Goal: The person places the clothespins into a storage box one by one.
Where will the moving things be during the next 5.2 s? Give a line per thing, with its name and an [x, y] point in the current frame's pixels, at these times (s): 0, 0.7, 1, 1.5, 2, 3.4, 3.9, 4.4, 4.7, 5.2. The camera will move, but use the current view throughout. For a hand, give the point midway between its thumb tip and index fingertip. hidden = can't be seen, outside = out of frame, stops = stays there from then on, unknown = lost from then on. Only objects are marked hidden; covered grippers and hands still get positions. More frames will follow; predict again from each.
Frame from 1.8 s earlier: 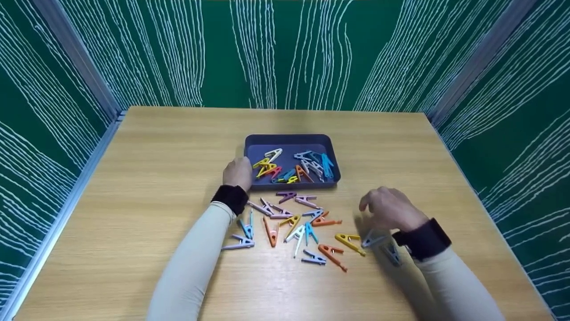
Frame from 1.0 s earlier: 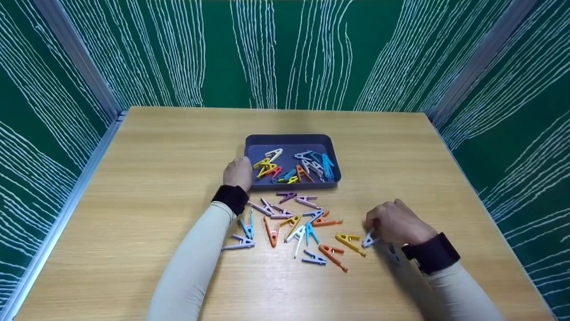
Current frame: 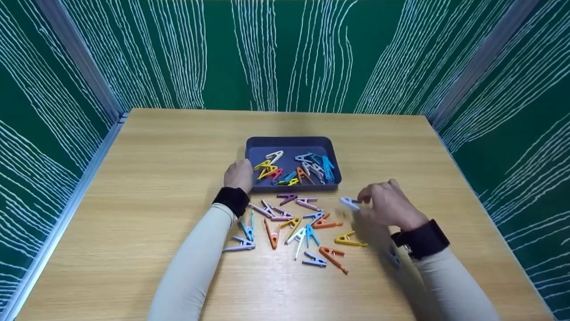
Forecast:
light blue clothespin: [350, 203] [316, 167] [309, 163] [296, 161] stops
yellow clothespin: [348, 240] [348, 240] [348, 240] [348, 240] [348, 240] [346, 239] [343, 232] [326, 202] [314, 185] [300, 170]
right hand: [369, 205] [335, 173] [328, 169] [323, 163] [331, 176] [363, 234] [365, 230] [342, 205] [332, 192] [318, 176]

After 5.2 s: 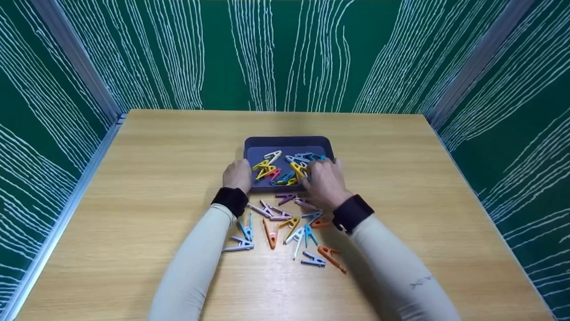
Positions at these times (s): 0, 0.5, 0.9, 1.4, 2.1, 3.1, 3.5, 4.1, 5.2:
orange clothespin: [322, 223] [322, 223] [322, 223] [322, 223] [322, 223] [320, 222] [311, 202] [306, 162] [302, 166]
right hand: [316, 175] [311, 163] [314, 164] [325, 181] [336, 216] [341, 219] [333, 202] [322, 165] [330, 168]

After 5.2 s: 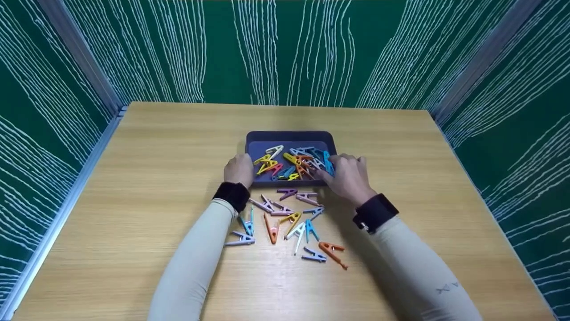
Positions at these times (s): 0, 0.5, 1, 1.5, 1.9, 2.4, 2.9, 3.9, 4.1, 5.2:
light blue clothespin: hidden [393, 251] [393, 251] [393, 254] [373, 236] [363, 229] [342, 195] [320, 151] [318, 157] [318, 157]
right hand: [333, 164] [359, 186] [387, 221] [401, 241] [388, 236] [379, 229] [357, 199] [333, 153] [334, 149] [352, 167]

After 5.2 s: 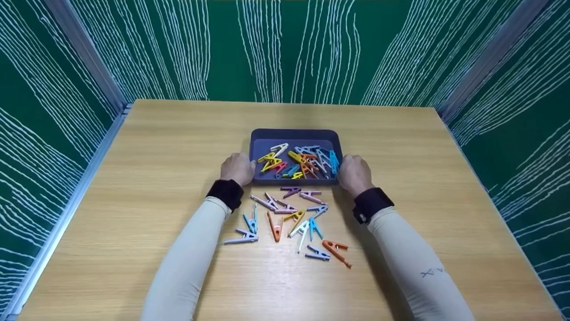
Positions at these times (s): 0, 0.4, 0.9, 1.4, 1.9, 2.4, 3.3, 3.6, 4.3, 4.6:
sky blue clothespin: [252, 223] [252, 223] [252, 223] [252, 223] [262, 210] [274, 171] [271, 150] stops
left hand: [262, 163] [258, 175] [262, 211] [263, 214] [267, 211] [279, 177] [276, 149] [277, 152] [270, 172] [265, 190]

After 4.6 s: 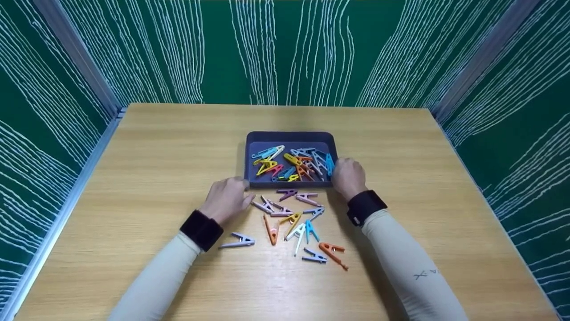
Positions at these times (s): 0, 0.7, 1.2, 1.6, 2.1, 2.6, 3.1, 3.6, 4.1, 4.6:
pale lavender-blue clothespin: [241, 241] [241, 241] [245, 234] [257, 201] [271, 167] [277, 154] [281, 161] stops
left hand: [261, 193] [248, 241] [248, 235] [263, 204] [277, 172] [282, 157] [284, 159] [280, 175] [271, 198] [268, 203]

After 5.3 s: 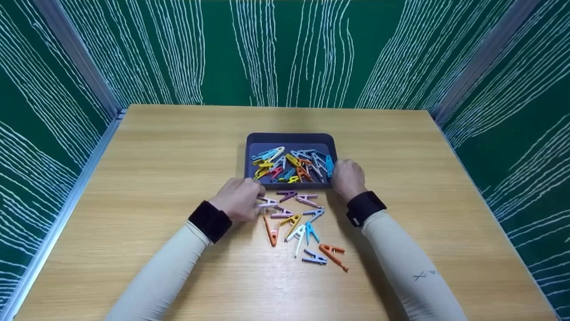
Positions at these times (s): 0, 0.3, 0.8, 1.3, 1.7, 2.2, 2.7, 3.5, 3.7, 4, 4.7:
pale lilac clothespin: [267, 202] [275, 184] [275, 156] [277, 163] stops
light pink clothespin: [283, 212] [283, 212] [283, 212] [283, 212] [283, 212] [283, 212] [283, 212] [285, 199] [284, 186] [281, 167] [273, 152]
left hand: [269, 203] [279, 188] [280, 162] [285, 157] [287, 167] [287, 195] [288, 210] [287, 201] [288, 189] [286, 172] [281, 154]

